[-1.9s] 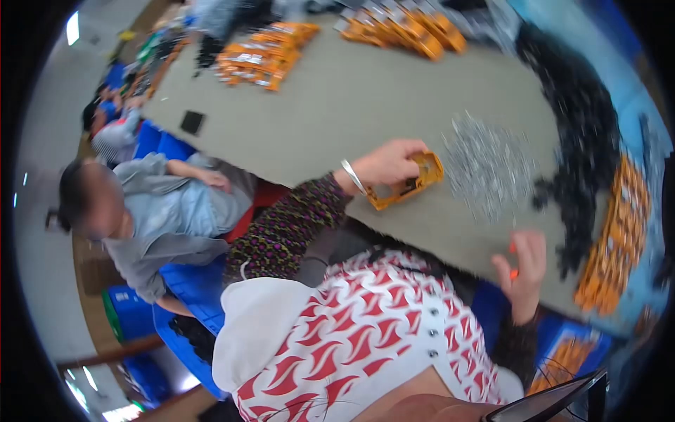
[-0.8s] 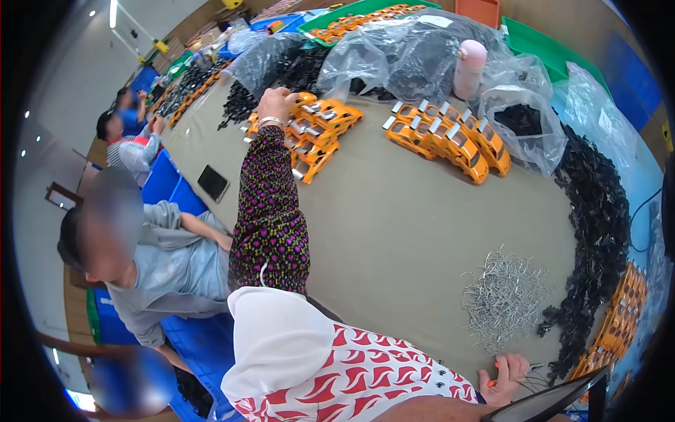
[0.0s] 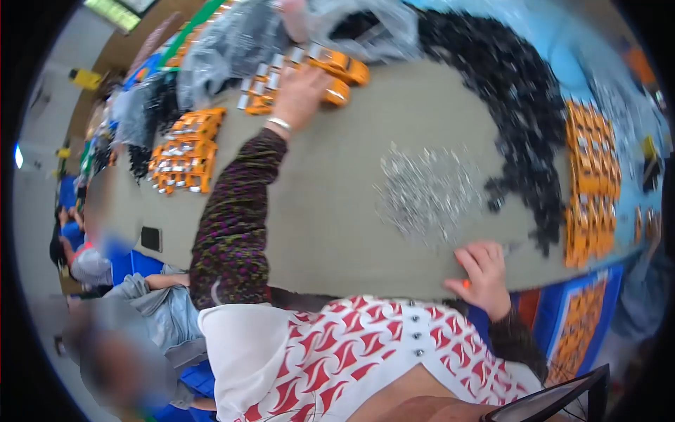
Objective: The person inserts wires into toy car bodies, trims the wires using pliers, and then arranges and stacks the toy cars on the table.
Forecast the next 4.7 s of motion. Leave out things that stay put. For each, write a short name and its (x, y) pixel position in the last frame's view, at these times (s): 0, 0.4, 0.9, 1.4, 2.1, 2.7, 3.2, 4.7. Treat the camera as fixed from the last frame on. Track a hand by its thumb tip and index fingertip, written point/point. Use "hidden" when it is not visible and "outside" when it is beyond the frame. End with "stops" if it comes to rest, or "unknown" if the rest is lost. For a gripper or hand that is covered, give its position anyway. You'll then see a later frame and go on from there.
orange toy car body: (319, 89) (331, 181) (380, 228) (390, 237) (397, 241) (397, 243) (397, 242) (362, 250)
orange-handled pliers: (486, 267) (490, 263) (490, 263) (490, 263) (490, 263) (490, 263) (490, 263) (435, 242)
short bent metal wire: hidden hidden (450, 189) (410, 225) (404, 221) (404, 220) (404, 219) (386, 236)
left hand: (315, 92)/(326, 79) (322, 176)/(341, 170) (372, 214)/(390, 213) (376, 214)/(393, 206) (398, 227)/(402, 209) (398, 228)/(403, 211) (400, 227)/(403, 209) (380, 236)/(390, 232)
right hand: (449, 284)/(462, 255) (465, 244)/(471, 229) (455, 188)/(456, 184) (420, 229)/(417, 224) (417, 222)/(416, 217) (417, 222)/(415, 217) (418, 222)/(414, 216) (502, 221)/(451, 191)

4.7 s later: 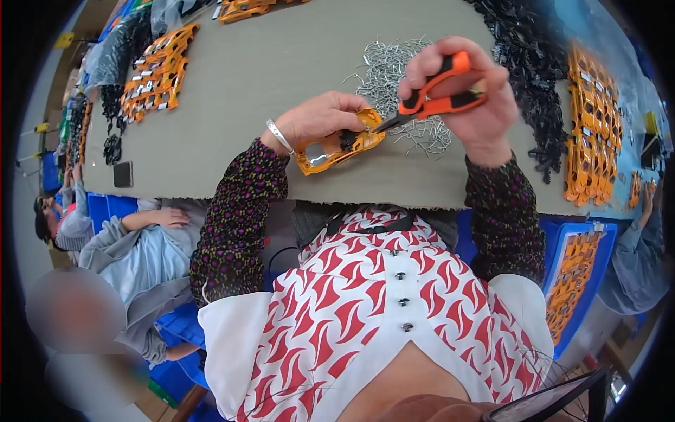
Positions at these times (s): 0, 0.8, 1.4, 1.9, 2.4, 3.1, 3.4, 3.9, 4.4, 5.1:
orange toy car body: (340, 142) (340, 145) (331, 145) (210, 138) (131, 139) (140, 138) stops
orange toy car body: outside outside outside outside outside outside outside (386, 147) (384, 119) (379, 112)
orange-handled pliers: (430, 98) (375, 124) (496, 165) (490, 184) (475, 157) (520, 143) (525, 144) (513, 155) stops
short bent metal wire: (368, 127) (365, 123) (351, 121) hidden hidden hidden hidden hidden hidden hidden
short bent metal wire: hidden hidden hidden hidden hidden hidden hidden hidden (462, 84) (442, 82)
left hand: (361, 125)/(373, 123) (364, 120)/(368, 122) (342, 129)/(356, 116) (224, 146)/(211, 124) (141, 120)/(136, 116) outside outside (367, 146)/(403, 139) (367, 118)/(395, 103) (376, 90)/(397, 89)
right hand: (514, 78)/(447, 36) (419, 133)/(398, 97) (485, 188)/(489, 138) (465, 169)/(472, 154) (452, 170)/(461, 148) (457, 176)/(470, 139) (468, 169)/(476, 149) (465, 119)/(466, 107) (460, 93)/(463, 87) (454, 81)/(445, 84)

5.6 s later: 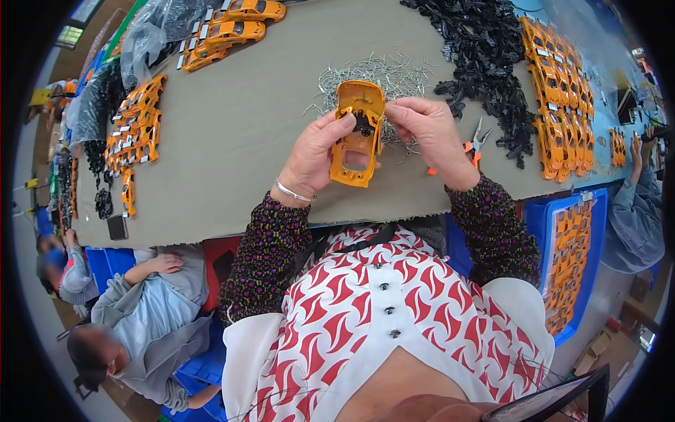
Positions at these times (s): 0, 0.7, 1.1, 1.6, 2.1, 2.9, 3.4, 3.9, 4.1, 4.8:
orange toy car body: (356, 134) (355, 150) (362, 153) (362, 154) (343, 159) (324, 181) stops
orange-handled pliers: (467, 153) (467, 153) (467, 153) (467, 153) (467, 153) (428, 127) (355, 151) (346, 186) stops
short bent metal wire: (380, 104) (389, 124) (369, 124) (369, 127) (353, 133) (347, 164) (347, 164) (342, 159) (342, 159) (339, 155)
left hand: (346, 115)/(368, 111) (344, 123)/(367, 126) (356, 128)/(365, 117) (363, 135)/(366, 118) (345, 134)/(350, 121) (338, 163)/(349, 158) (340, 165)/(354, 157) (341, 161)/(347, 157) (339, 160)/(345, 156) (332, 156)/(340, 155)
right hand: (388, 110)/(381, 110) (403, 123)/(394, 116) (385, 130)/(380, 120) (382, 131)/(379, 121) (436, 181)/(422, 139) (488, 112)/(462, 65) (400, 121)/(353, 120) (369, 200)/(359, 158) (366, 203)/(356, 161) (359, 214)/(352, 175)

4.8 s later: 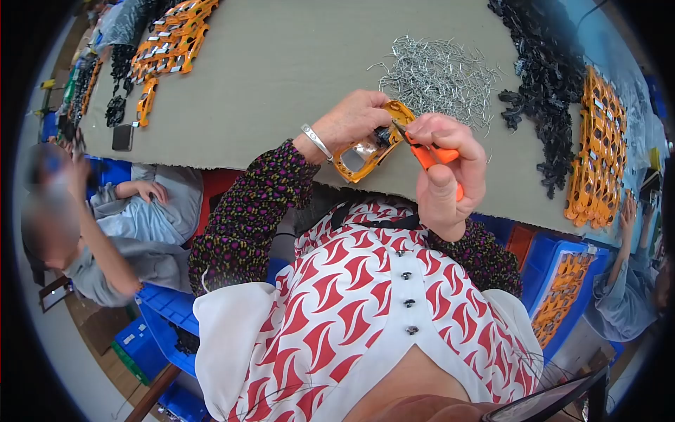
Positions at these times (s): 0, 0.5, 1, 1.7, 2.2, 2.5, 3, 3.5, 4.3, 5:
orange toy car body: (372, 141) (371, 140) (369, 143) (373, 147) (372, 143) (364, 133) (238, 104) (146, 101) (156, 99) (156, 99)
orange-handled pliers: (426, 151) (443, 138) (459, 126) (427, 128) (444, 117) (525, 176) (499, 189) (492, 176) (531, 171) (531, 166)
short bent metal wire: (395, 120) (395, 122) (396, 130) (397, 126) (394, 122) (385, 111) hidden hidden hidden hidden
left hand: (389, 119)/(395, 121) (389, 120)/(399, 117) (392, 125)/(402, 125) (392, 127)/(399, 127) (388, 127)/(401, 121) (377, 119)/(393, 105) (240, 115)/(231, 92) (157, 92)/(144, 77) outside outside
right hand: (434, 179)/(434, 137) (488, 165)/(468, 122) (527, 138)/(480, 101) (477, 142)/(457, 110) (517, 126)/(481, 91) (520, 197)/(525, 159) (475, 184)/(481, 175) (466, 178)/(476, 164) (479, 198)/(488, 178) (496, 154)/(511, 138)

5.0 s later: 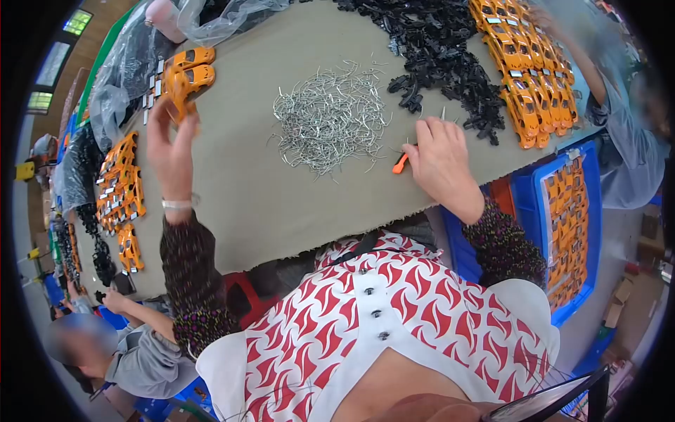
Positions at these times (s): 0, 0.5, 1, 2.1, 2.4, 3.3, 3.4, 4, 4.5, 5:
orange toy car body: (179, 97) (275, 214) (319, 215) (347, 176) (296, 169) (316, 150) (315, 149) (300, 161) (313, 174) (312, 173)
orange-handled pliers: (432, 148) (422, 158) stops
short bent metal wire: hidden hidden hidden hidden (345, 112) (325, 109) (327, 111) (331, 117) (301, 149) (304, 148)
left hand: (188, 115)/(169, 98) (268, 234)/(269, 197) (304, 234)/(318, 197) (321, 178)/(353, 161) (269, 172)/(299, 151) (282, 140)/(318, 130) (288, 139)/(319, 132) (278, 150)/(301, 138) (299, 157)/(304, 141) (298, 157)/(299, 141)
right hand: (408, 148)/(413, 125) (406, 165)/(409, 158) (426, 102)/(419, 93) (363, 120)/(348, 106) (350, 121)/(343, 110) (336, 114)/(325, 105) (338, 114)/(328, 106) (342, 118)/(333, 113) (322, 146)/(310, 140) (321, 147)/(311, 140)

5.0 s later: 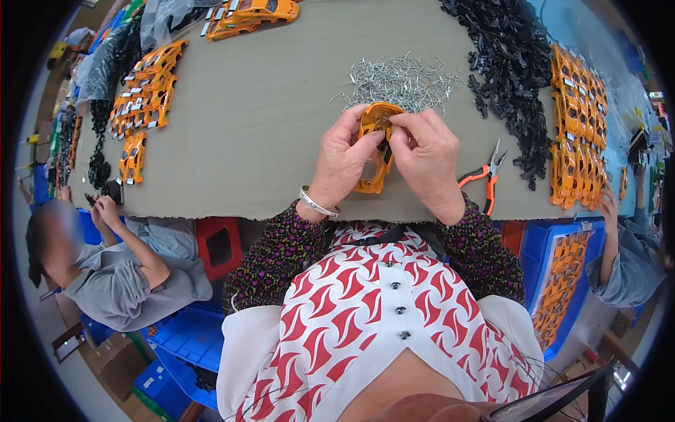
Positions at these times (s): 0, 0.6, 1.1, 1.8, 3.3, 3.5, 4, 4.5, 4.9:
orange toy car body: (377, 148) (338, 167) (336, 168) (339, 170) (218, 137) (204, 149) (142, 157) (146, 161) (146, 161)
orange-handled pliers: (488, 174) (488, 174) (497, 156) (394, 126) (471, 176) (469, 174) (468, 168) (480, 161) (496, 153)
short bent metal wire: (385, 120) (359, 146) (362, 155) (363, 154) hidden hidden hidden hidden hidden
left hand: (376, 126)/(380, 111) (352, 141)/(362, 134) (354, 150)/(364, 150) (355, 152)/(366, 151) (222, 138)/(219, 118) (202, 165)/(199, 141) (148, 163)/(142, 151) (248, 41)/(253, 24) (264, 12)/(274, 0)
right hand: (401, 126)/(396, 116) (497, 200)/(483, 169) (495, 186)/(490, 130) (447, 92)/(407, 81) (445, 175)/(449, 163) (440, 175)/(442, 160) (439, 170)/(440, 154) (438, 188)/(453, 151) (453, 188)/(457, 157)

